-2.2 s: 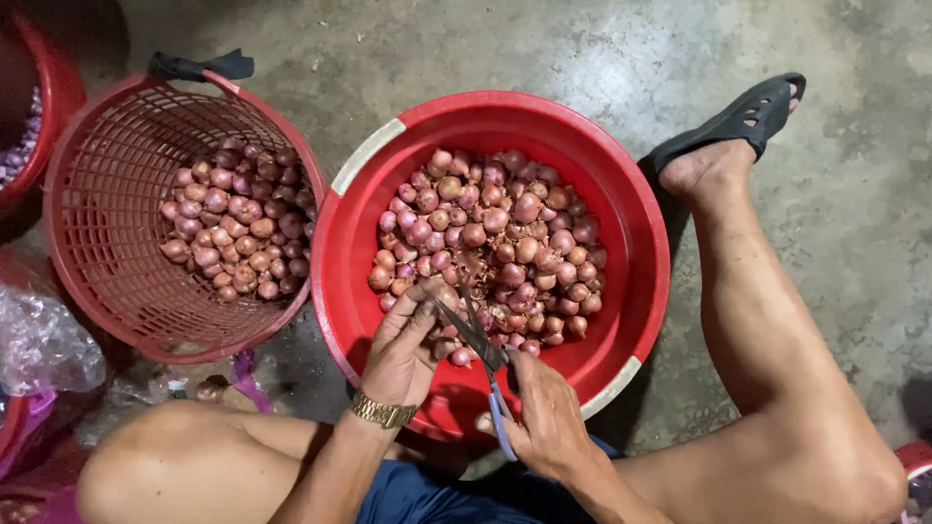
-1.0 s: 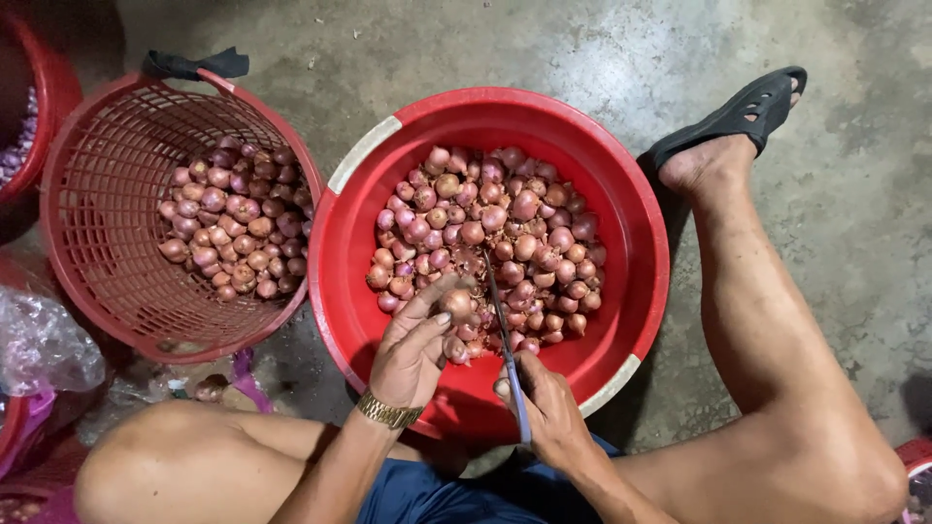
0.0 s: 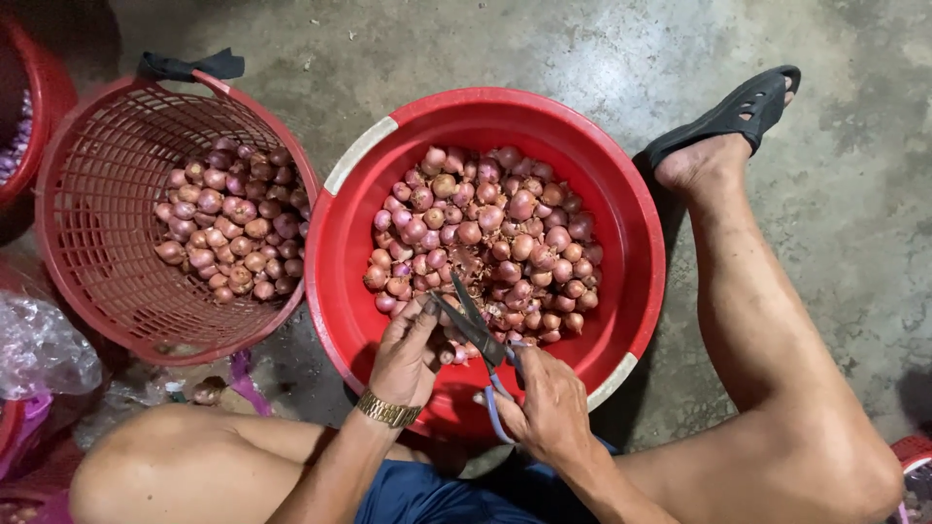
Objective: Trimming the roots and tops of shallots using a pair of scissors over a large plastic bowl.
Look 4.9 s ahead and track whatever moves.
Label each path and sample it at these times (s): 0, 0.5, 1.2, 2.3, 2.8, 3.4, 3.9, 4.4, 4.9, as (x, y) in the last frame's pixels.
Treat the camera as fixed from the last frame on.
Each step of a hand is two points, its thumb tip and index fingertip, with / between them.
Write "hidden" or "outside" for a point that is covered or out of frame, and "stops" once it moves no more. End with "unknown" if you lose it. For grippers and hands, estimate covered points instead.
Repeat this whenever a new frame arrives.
scissors with lavender handle: (491, 354) (492, 356) (549, 336) (523, 341) (487, 357) (488, 363) stops
handful of shallots: (440, 325) (443, 320) (286, 275) hidden hidden hidden hidden hidden hidden
handful of shallots: hidden hidden hidden (462, 318) (428, 331) (430, 326) (437, 323) stops
left hand: (429, 306)/(441, 303) (433, 301)/(442, 312) (243, 276)/(299, 258) (461, 322)/(465, 288) (444, 345)/(427, 313) (443, 335)/(425, 312) (452, 339)/(428, 312) stops
right hand: (793, 91)/(702, 126) (792, 90)/(703, 117) (798, 105)/(721, 168) (758, 105)/(703, 92) (756, 98)/(694, 91) (790, 95)/(712, 115) (791, 99)/(722, 107) (789, 97)/(711, 121) (789, 99)/(712, 118)

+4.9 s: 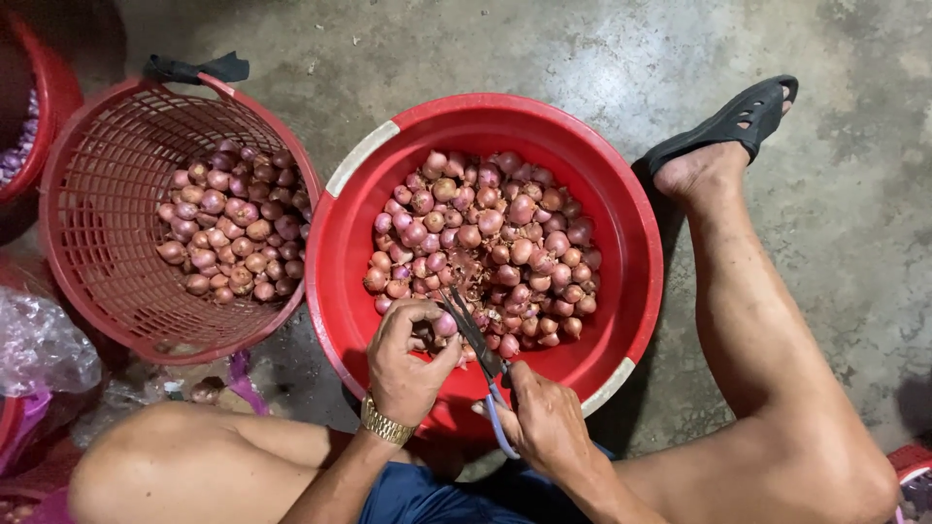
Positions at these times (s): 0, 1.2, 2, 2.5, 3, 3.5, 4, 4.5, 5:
scissors with lavender handle: (489, 365) (491, 365) (508, 356) (575, 327) (583, 319) (559, 329) (496, 365) (499, 356) (497, 357)
handful of shallots: hidden hidden hidden hidden hidden (514, 335) (453, 326) (460, 335) (448, 325)
left hand: (454, 340)/(438, 314) (425, 313)/(420, 295) (445, 318)/(449, 297) (334, 265)/(361, 259) (521, 360)/(510, 346) (522, 341)/(527, 334) (434, 321)/(446, 294) (461, 333)/(455, 310) (464, 335)/(442, 307)
right hand: (791, 102)/(714, 121) (792, 101)/(704, 129) (782, 98)/(701, 113) (799, 104)/(730, 108) (780, 113)/(720, 94) (796, 116)/(710, 121) (775, 118)/(708, 105) (780, 96)/(707, 114) (792, 96)/(712, 129)

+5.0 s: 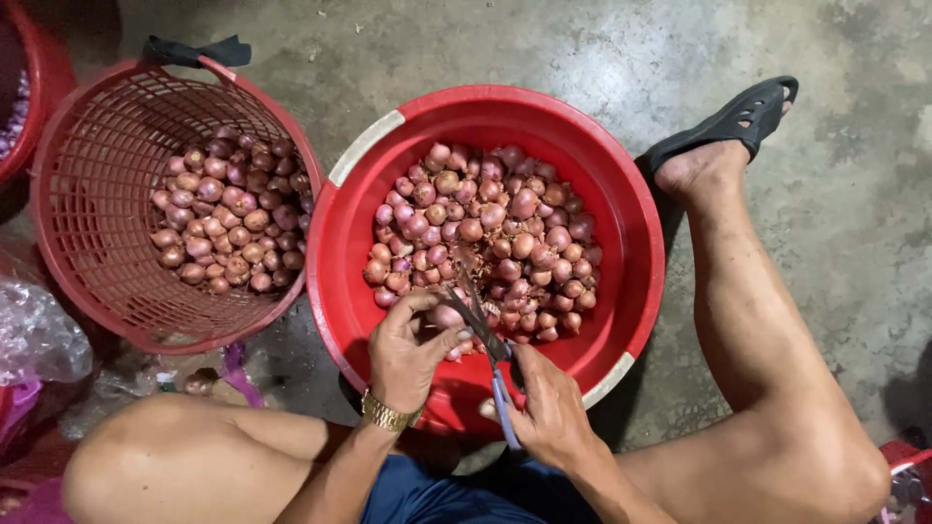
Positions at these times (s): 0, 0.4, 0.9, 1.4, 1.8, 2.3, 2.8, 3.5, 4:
scissors with lavender handle: (494, 351) (496, 355) (499, 348) (486, 352) (487, 357) (490, 358) (483, 359) (558, 328) (564, 319)
left hand: (463, 328)/(441, 299) (472, 328)/(450, 312) (423, 289)/(426, 305) (425, 295)/(438, 311) (416, 290)/(449, 313) (429, 295)/(447, 315) (407, 285)/(435, 329) (318, 249)/(354, 252) (516, 278)/(508, 275)
right hand: (795, 96)/(712, 128) (795, 97)/(712, 126) (781, 107)/(714, 99) (778, 99)/(714, 106) (793, 97)/(713, 125) (790, 98)/(710, 127) (792, 97)/(717, 134) (794, 102)/(727, 117) (774, 112)/(712, 94)

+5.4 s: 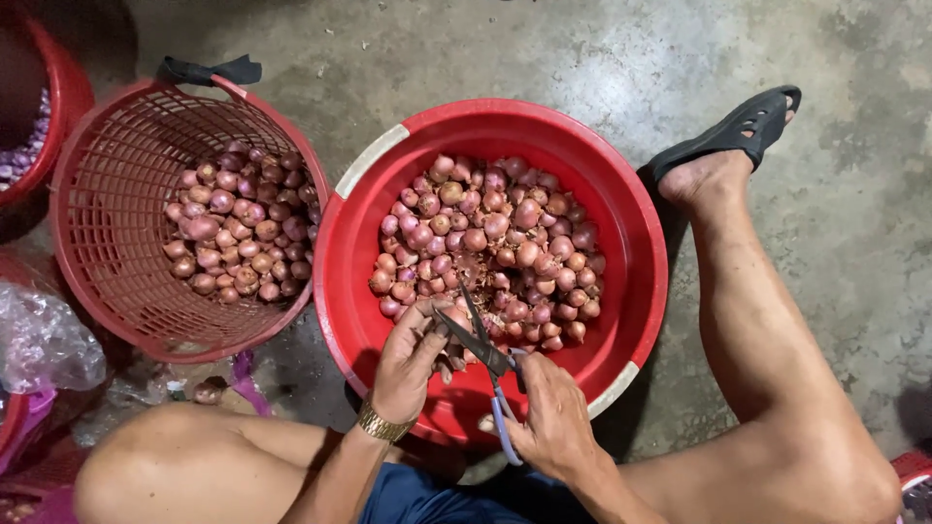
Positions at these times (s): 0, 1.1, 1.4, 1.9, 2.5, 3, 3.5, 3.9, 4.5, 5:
scissors with lavender handle: (492, 362) (507, 367) (495, 363) (496, 363) (490, 362) (522, 356) (541, 341) (534, 338) (490, 361) (498, 364)
handful of shallots: (454, 323) (450, 315) (457, 315) (457, 322) (446, 327) (354, 286) hidden hidden hidden hidden
handful of shallots: hidden hidden hidden hidden hidden hidden hidden (493, 269) (450, 329) (459, 316)
left hand: (443, 332)/(448, 304) (433, 315)/(445, 292) (448, 323)/(448, 293) (456, 331)/(458, 309) (434, 314)/(451, 320) (353, 282)/(358, 284) (540, 255)/(535, 249) (490, 258)/(497, 244) (457, 343)/(455, 319) (464, 349)/(469, 328)
right hand: (781, 112)/(701, 128) (790, 108)/(720, 132) (787, 108)/(706, 129) (777, 112)/(709, 117) (792, 105)/(720, 138) (784, 110)/(711, 125) (785, 146)/(709, 132) (772, 131)/(707, 108) (767, 119)/(702, 107) (791, 110)/(714, 135)

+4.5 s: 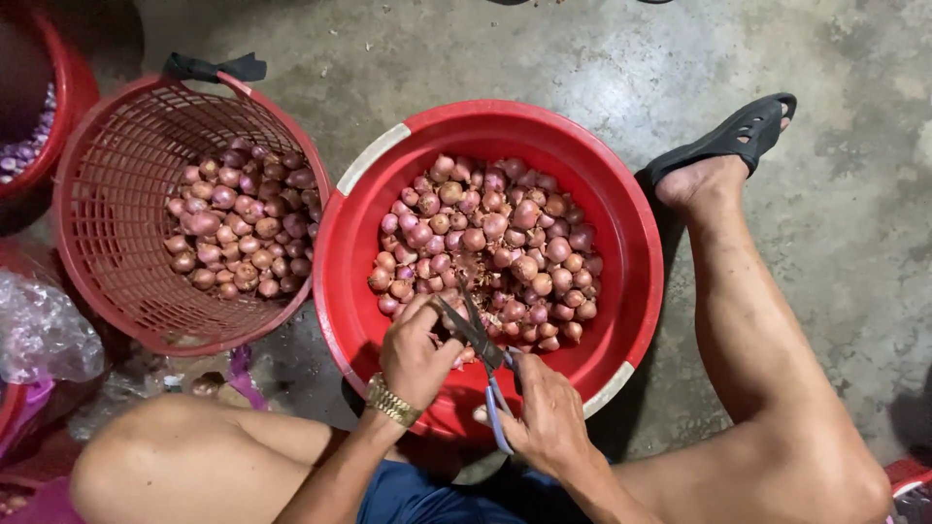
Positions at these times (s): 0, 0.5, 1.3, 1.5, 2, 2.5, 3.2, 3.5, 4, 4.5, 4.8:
scissors with lavender handle: (489, 358) (498, 360) (493, 359) (493, 355) (495, 357) (499, 352) (498, 363) (498, 366) (498, 376) (490, 368) (490, 373)
left hand: (457, 336)/(456, 312) (464, 343)/(469, 322) (437, 308)/(450, 286) (444, 321)/(461, 302) (462, 315)/(466, 297) (458, 312)/(461, 287) (451, 320)/(455, 293) (456, 319)/(458, 293) (455, 320)/(456, 300) (431, 297)/(436, 329) (438, 309)/(439, 335)
right hand: (766, 120)/(702, 108) (788, 108)/(713, 134) (791, 108)/(715, 137) (788, 108)/(718, 123) (784, 113)/(717, 120) (792, 111)/(713, 122) (795, 114)/(705, 130) (784, 116)/(713, 121) (773, 131)/(713, 101) (793, 108)/(718, 119) (791, 109)/(722, 122)

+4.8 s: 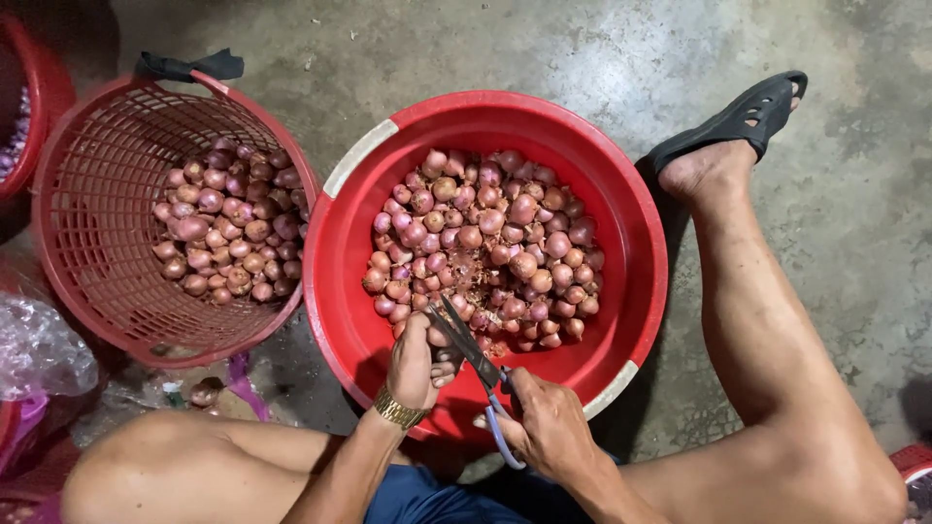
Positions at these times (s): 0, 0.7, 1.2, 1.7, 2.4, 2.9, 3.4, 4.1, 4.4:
scissors with lavender handle: (486, 373) (506, 364) (500, 360) (505, 354) (503, 359) (560, 334) (589, 324) (485, 368) (484, 371)
handful of shallots: (440, 333) (454, 293) (452, 296) (451, 303) (447, 308) hidden hidden hidden hidden
left hand: (429, 312)/(432, 339) (434, 309)/(438, 268) (452, 316)/(441, 264) (460, 322)/(442, 273) (460, 328)/(444, 281) (322, 255)/(345, 233) (524, 270)/(528, 245) (424, 350)/(442, 310) (425, 344)/(441, 355)
right hand: (794, 95)/(721, 108) (786, 97)/(719, 102) (787, 99)/(715, 105) (797, 94)/(721, 121) (787, 98)/(712, 109) (786, 101)/(700, 95) (813, 101)/(714, 114) (804, 101)/(707, 156) (793, 97)/(711, 163)

